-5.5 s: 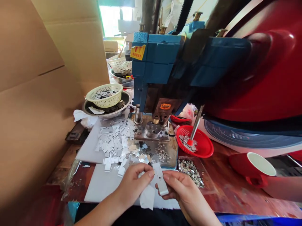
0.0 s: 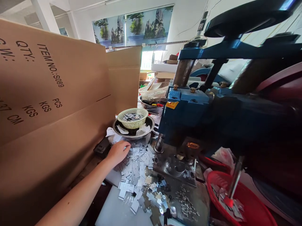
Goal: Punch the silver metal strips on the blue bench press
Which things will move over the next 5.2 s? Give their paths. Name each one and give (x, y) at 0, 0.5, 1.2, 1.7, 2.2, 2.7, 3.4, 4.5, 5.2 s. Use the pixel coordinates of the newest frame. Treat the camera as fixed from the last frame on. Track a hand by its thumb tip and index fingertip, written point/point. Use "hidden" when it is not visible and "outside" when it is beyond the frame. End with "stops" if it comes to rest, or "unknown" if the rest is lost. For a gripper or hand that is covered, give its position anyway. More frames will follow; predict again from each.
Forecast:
silver metal strip: hidden hidden (163, 212) (158, 202) (157, 194) (159, 191) (177, 162) stops
left hand: (129, 146)/(131, 147) (137, 152)/(134, 143) (161, 214)/(163, 214) (154, 201)/(155, 194) (153, 191)/(154, 186) (156, 190)/(156, 185) (173, 160)/(175, 158) (156, 198)/(159, 195) (153, 198)/(153, 200)

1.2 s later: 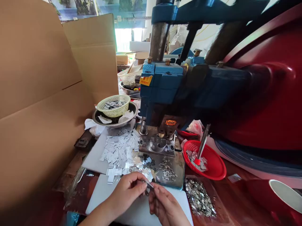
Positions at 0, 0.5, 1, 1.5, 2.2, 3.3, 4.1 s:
silver metal strip: (148, 184) (144, 177) (143, 171) (144, 168) (160, 140) stops
left hand: (146, 186)/(148, 185) (140, 177)/(142, 171) (138, 170)/(140, 165) (141, 168)/(142, 163) (156, 139)/(158, 137) (143, 174)/(145, 171) (140, 175)/(140, 176)
right hand: (155, 186)/(148, 184) (161, 166)/(159, 168) (160, 167)/(158, 169) (160, 140)/(159, 142) (164, 141)/(162, 139) (178, 164)/(174, 161) (173, 157)/(170, 152)

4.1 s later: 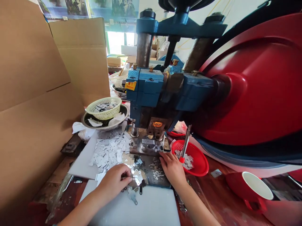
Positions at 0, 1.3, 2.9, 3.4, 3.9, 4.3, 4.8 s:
small metal tab: (132, 175) (141, 145) hidden hidden hidden hidden hidden
left hand: (129, 177)/(130, 178) (140, 145)/(142, 144) (133, 141)/(135, 138) (121, 165)/(125, 155) (117, 160)/(122, 154) (121, 160)/(120, 150) (121, 154)/(123, 154)
right hand: (161, 157)/(159, 152) (151, 140)/(149, 141) (185, 159)/(176, 154) (155, 142)/(155, 141) (186, 155)/(187, 156) (155, 164)/(152, 164) (152, 158)/(151, 161)

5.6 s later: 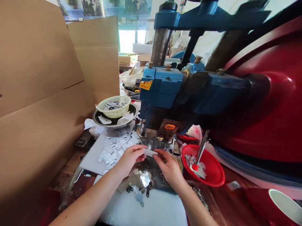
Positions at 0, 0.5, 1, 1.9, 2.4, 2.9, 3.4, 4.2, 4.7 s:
silver metal strip: (150, 153) (157, 149) (159, 143) stops
small metal tab: hidden hidden hidden hidden hidden (149, 160) (150, 147) (156, 142) hidden
left hand: (144, 151)/(147, 148) (153, 148)/(155, 147) (155, 142)/(159, 138) (147, 166)/(146, 166) (149, 167)/(150, 168) (148, 161)/(150, 158) (149, 146)/(150, 145) (154, 140)/(155, 140) (151, 139)/(152, 137)
right hand: (157, 154)/(155, 151) (161, 150)/(160, 148) (162, 142)/(161, 140) (170, 158)/(167, 156) (169, 160)/(165, 156) (170, 157)/(167, 157) (158, 146)/(157, 143) (160, 149)/(158, 143) (169, 151)/(167, 146)

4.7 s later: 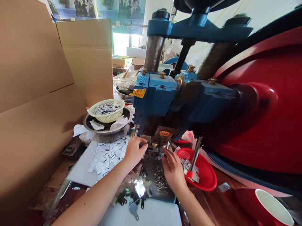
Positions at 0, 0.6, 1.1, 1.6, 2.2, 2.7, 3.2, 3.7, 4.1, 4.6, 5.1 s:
silver metal strip: (153, 149) (153, 149) (177, 150) hidden hidden hidden hidden hidden hidden hidden hidden
silver metal strip: hidden hidden hidden hidden hidden hidden (131, 163) (152, 151) (152, 147) stops
left hand: (145, 144)/(146, 142) (123, 165)/(124, 163) (125, 175)/(125, 176) (132, 168)/(134, 163) (132, 170)/(136, 169) (124, 158)/(125, 148) (133, 157)/(132, 160) (148, 151)/(150, 149) (147, 145)/(151, 143) (147, 146)/(151, 143) (135, 189)/(135, 185)
right hand: (164, 157)/(161, 151) (184, 164)/(176, 157) (181, 157)/(181, 157) (156, 163)/(153, 165) (155, 147)/(154, 148) (157, 157)/(155, 156) (141, 163)/(136, 165) (155, 151)/(155, 150) (154, 147)/(154, 144) (155, 146)/(153, 143) (169, 168)/(165, 166)

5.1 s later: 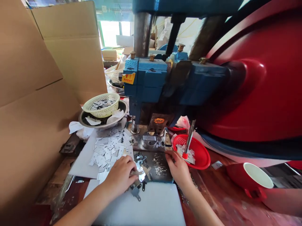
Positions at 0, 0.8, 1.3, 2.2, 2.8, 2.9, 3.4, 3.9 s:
small metal tab: (137, 173) (142, 166) (139, 167) (144, 138) (148, 136) (148, 136) hidden hidden
left hand: (136, 176)/(136, 172) (137, 169)/(137, 166) (134, 168)/(136, 165) (142, 138)/(144, 137) (145, 135)/(146, 135) (145, 136)/(146, 135) (129, 136)/(131, 135) (119, 152)/(122, 150)
right hand: (167, 154)/(164, 153) (164, 152)/(161, 148) (164, 151)/(162, 149) (151, 144)/(150, 137) (152, 144)/(151, 138) (151, 144)/(150, 138) (184, 152)/(174, 147) unknown

